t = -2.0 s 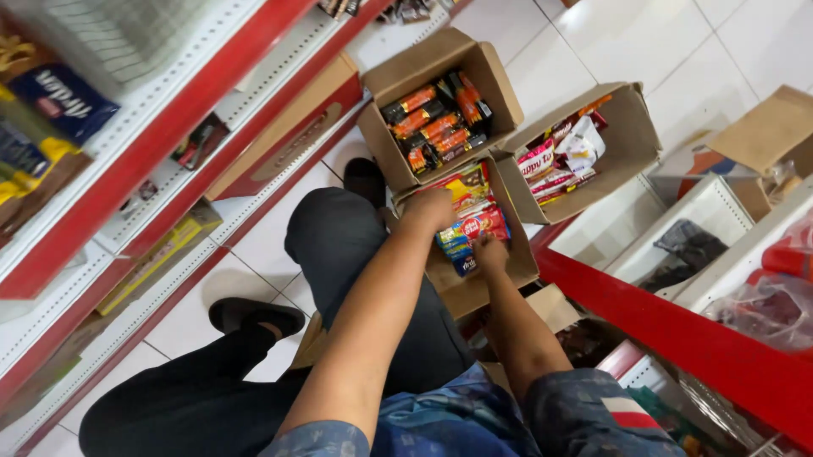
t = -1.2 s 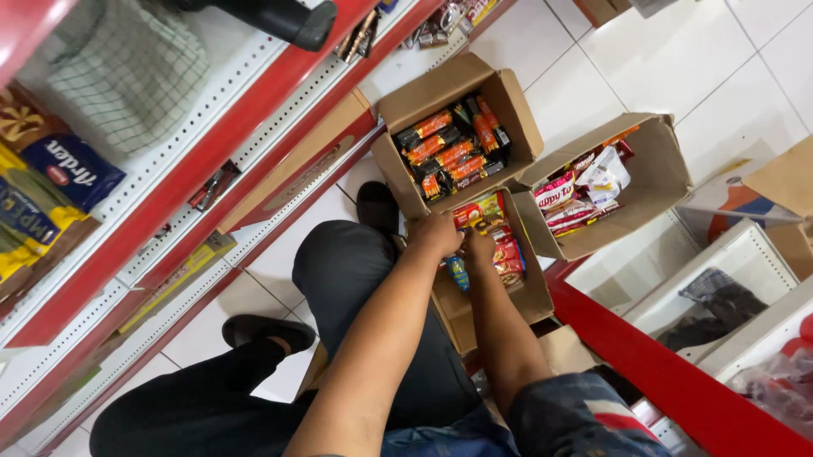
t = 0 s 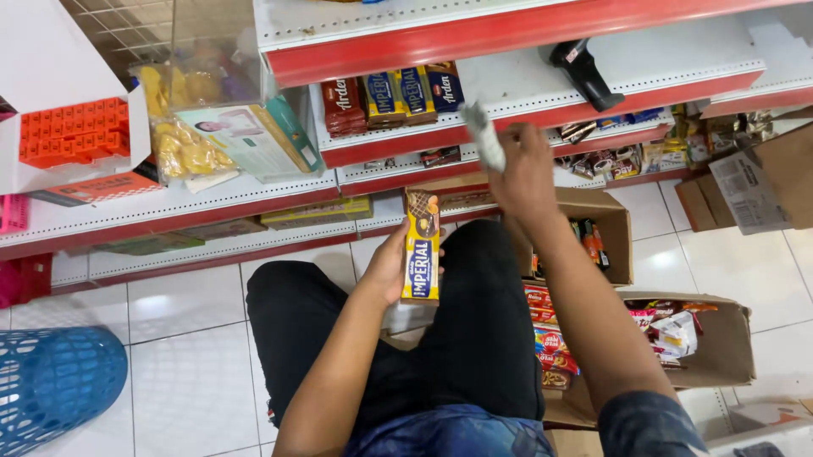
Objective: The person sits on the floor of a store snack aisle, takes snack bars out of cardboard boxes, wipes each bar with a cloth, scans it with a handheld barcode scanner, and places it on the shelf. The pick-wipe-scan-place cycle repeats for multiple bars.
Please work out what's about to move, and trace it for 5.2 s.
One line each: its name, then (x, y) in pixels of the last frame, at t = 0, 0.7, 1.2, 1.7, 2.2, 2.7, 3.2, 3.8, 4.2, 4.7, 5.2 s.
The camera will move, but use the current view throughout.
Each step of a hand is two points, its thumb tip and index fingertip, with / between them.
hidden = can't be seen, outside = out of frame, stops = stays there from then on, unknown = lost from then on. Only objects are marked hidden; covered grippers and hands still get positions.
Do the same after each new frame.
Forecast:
yellow Imperial snack bar: (422, 246) (393, 254) (395, 236) (404, 247) (390, 245) (394, 242) (388, 251) (398, 256) (387, 275) (374, 249) (386, 252)
pale green checked cloth: (484, 137) (473, 251) (400, 298) (514, 64) (494, 75) stops
black handheld barcode scanner: (584, 72) (584, 72) (584, 72) (584, 72) (567, 59) (491, 206) (451, 230) (448, 228) (433, 224) (420, 241) (497, 169)
left hand: (405, 219)/(436, 225) (387, 235)/(395, 215) (377, 215)/(409, 197) (403, 227)/(406, 210) (391, 234)/(389, 207) (408, 242)/(384, 204) (414, 255)/(412, 228) (401, 246)/(402, 232) (399, 234)/(396, 226) (376, 206)/(373, 198) (380, 218)/(373, 198)
right hand: (495, 162)/(491, 132) (490, 270)/(477, 246) (431, 298)/(420, 280) (495, 99)/(502, 61) (569, 80)/(606, 36) (473, 224)/(473, 212) (429, 251)/(435, 237) (430, 248)/(434, 239) (422, 245)/(429, 230) (441, 251)/(433, 229) (500, 201)/(499, 174)

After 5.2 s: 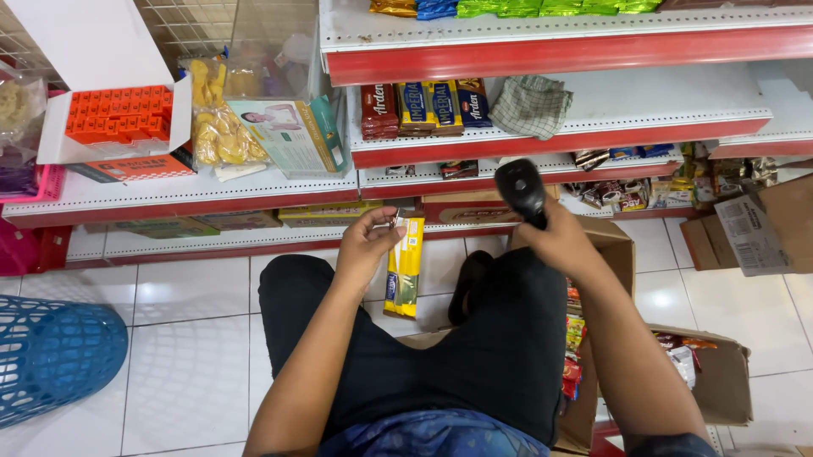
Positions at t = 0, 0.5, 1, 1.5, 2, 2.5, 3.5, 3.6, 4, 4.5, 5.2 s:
yellow Imperial snack bar: (404, 265) (413, 291) (434, 282) (442, 290) (436, 276) (422, 241) (457, 218) (456, 196) (465, 118) (440, 94) (451, 109)
black handheld barcode scanner: (523, 196) (597, 100) stops
left hand: (402, 232)/(397, 212) (430, 258)/(420, 231) (423, 241)/(430, 229) (425, 253)/(415, 243) (411, 254)/(413, 245) (412, 261)/(413, 243) (438, 251)/(436, 241) (444, 232)/(438, 223) (430, 197)/(431, 192) (406, 223)/(414, 224) (417, 219)/(423, 222)
right hand: (520, 227)/(521, 201) (592, 124)/(614, 102) (499, 165)/(514, 168) (434, 266)/(443, 260) (433, 266)/(442, 239) (448, 293)/(436, 279) (477, 224)/(488, 205) (462, 231)/(468, 215) (472, 147)/(477, 135) (447, 98)/(452, 96) (489, 113)/(490, 104)

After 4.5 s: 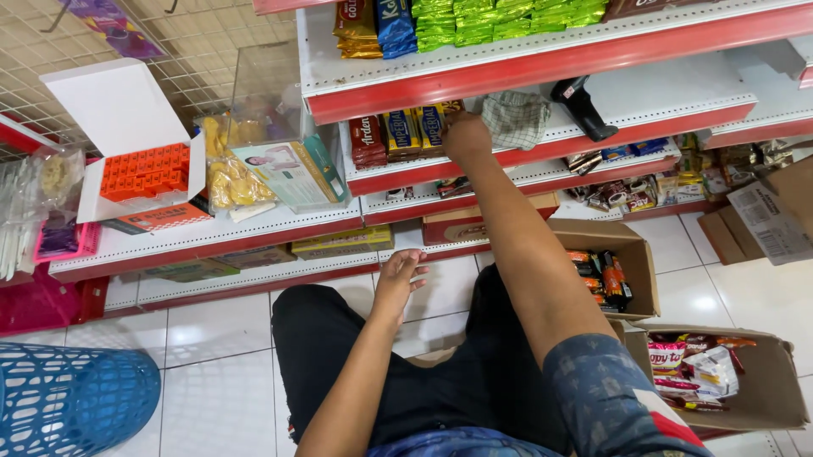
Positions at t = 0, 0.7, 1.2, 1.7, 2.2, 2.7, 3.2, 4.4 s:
yellow Imperial snack bar: (434, 126) (447, 143) stops
pale green checked cloth: (516, 118) (516, 118) (516, 118) (516, 118) (516, 118) (516, 118) (516, 118) (503, 224)
blue and brown Arden snack bar: hidden hidden (553, 432) (553, 432) (553, 432) (554, 431) (574, 375) (459, 320)
left hand: (413, 254)/(421, 254) (423, 249)/(430, 251) (623, 301)/(621, 300) (611, 351)/(595, 340) (618, 350)/(604, 338) (612, 346)/(596, 335) (609, 350)/(589, 340) (414, 291)/(461, 292)
right hand: (442, 129)/(446, 126) (482, 141)/(482, 132) (613, 405)/(610, 403) (545, 421)/(548, 424) (545, 420)/(545, 426) (552, 431)/(545, 435) (602, 370)/(598, 368) (507, 253)/(512, 212)

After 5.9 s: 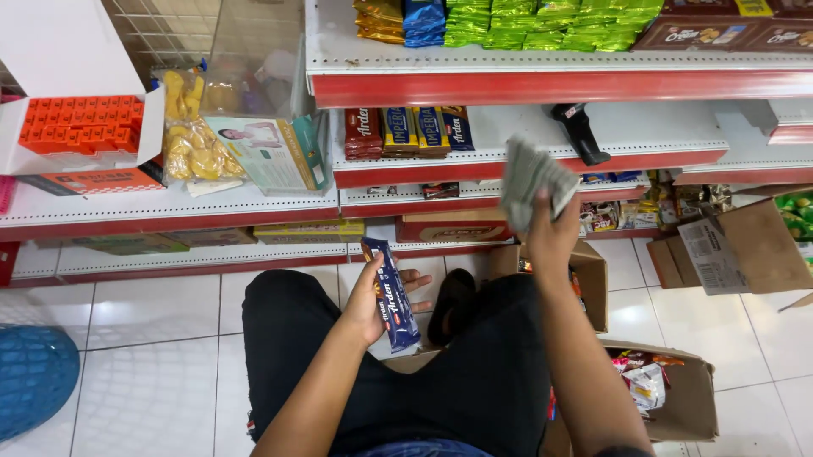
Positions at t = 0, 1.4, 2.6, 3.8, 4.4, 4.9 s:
pale green checked cloth: (536, 184) (541, 128) stops
black handheld barcode scanner: (579, 132) (597, 183) (600, 150) (638, 138) stops
blue and brown Arden snack bar: (390, 294) (389, 283) (394, 275) (468, 237) (487, 116) (472, 121)
left hand: (377, 251)/(397, 260) (387, 270)/(359, 230) (383, 254)/(397, 245) (440, 271)/(421, 231) (384, 287)/(387, 282) (400, 292)/(403, 288)
right hand: (543, 190)/(550, 178) (564, 213)/(591, 186) (585, 181)/(614, 177) (471, 272)/(469, 251) (490, 133)/(497, 123) (477, 131)/(486, 122)

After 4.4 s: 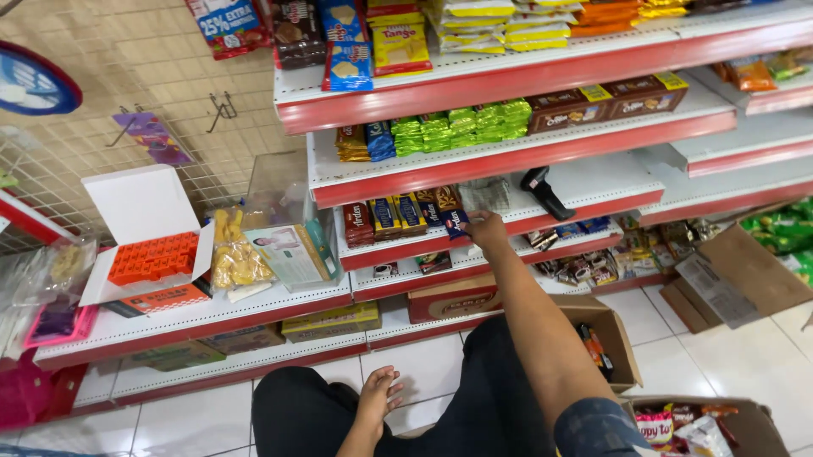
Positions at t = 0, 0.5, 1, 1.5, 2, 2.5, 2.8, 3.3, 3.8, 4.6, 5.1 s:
blue and brown Arden snack bar: (452, 212) (444, 218) (443, 221) (455, 230) stops
blue and brown Arden snack bar: hidden hidden hidden hidden outside outside outside outside outside (610, 417) (438, 375)
left hand: (389, 374)/(393, 371) (403, 376)/(407, 373) (410, 358)/(416, 358) (430, 348)/(436, 347) (595, 371)/(592, 364) (615, 437)/(598, 415) (607, 436)/(592, 418) (616, 448)/(600, 430) (607, 446)/(591, 430) (606, 417)/(584, 393) (441, 370)/(444, 362)
right hand: (459, 225)/(464, 217) (450, 226)/(457, 218) (451, 236)/(455, 223) (469, 245)/(469, 238) outside outside outside outside outside (603, 425)/(601, 418) (531, 273)/(533, 262)

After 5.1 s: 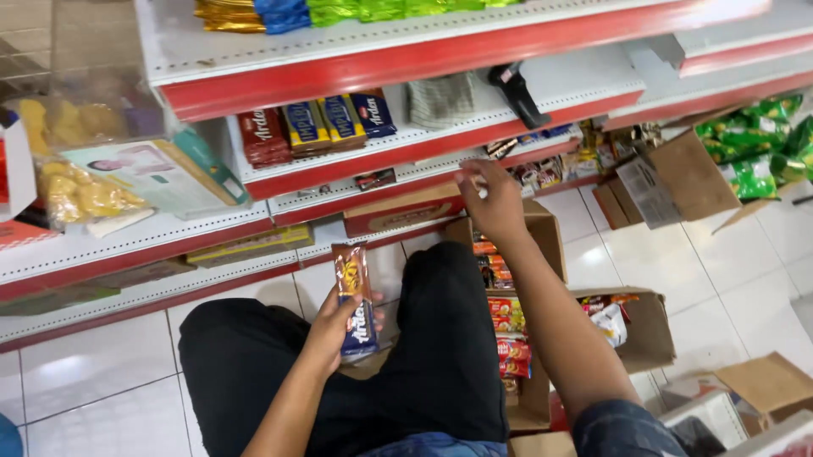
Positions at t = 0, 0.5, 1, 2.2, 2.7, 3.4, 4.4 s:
pale green checked cloth: (440, 100) (438, 125) (327, 286) (390, 307) (445, 108) (435, 104) (435, 104)
black handheld barcode scanner: (517, 95) (517, 95) (517, 95) (517, 95) (517, 95) (464, 148) (495, 120)
blue and brown Arden snack bar: (354, 300) (328, 319) (349, 342) (317, 297) (322, 297) (282, 315) (284, 329)
left hand: (358, 294)/(363, 280) (318, 306)/(335, 296) (287, 303)/(340, 278) (305, 277)/(332, 259) (315, 281)/(329, 270) (296, 305)/(272, 255) (286, 297)/(283, 283)
right hand: (461, 177)/(465, 163) (442, 160)/(431, 136) (349, 318)/(312, 285) (413, 276)/(405, 278) (437, 125)/(442, 99) (478, 172)/(485, 150) (489, 147)/(513, 131)

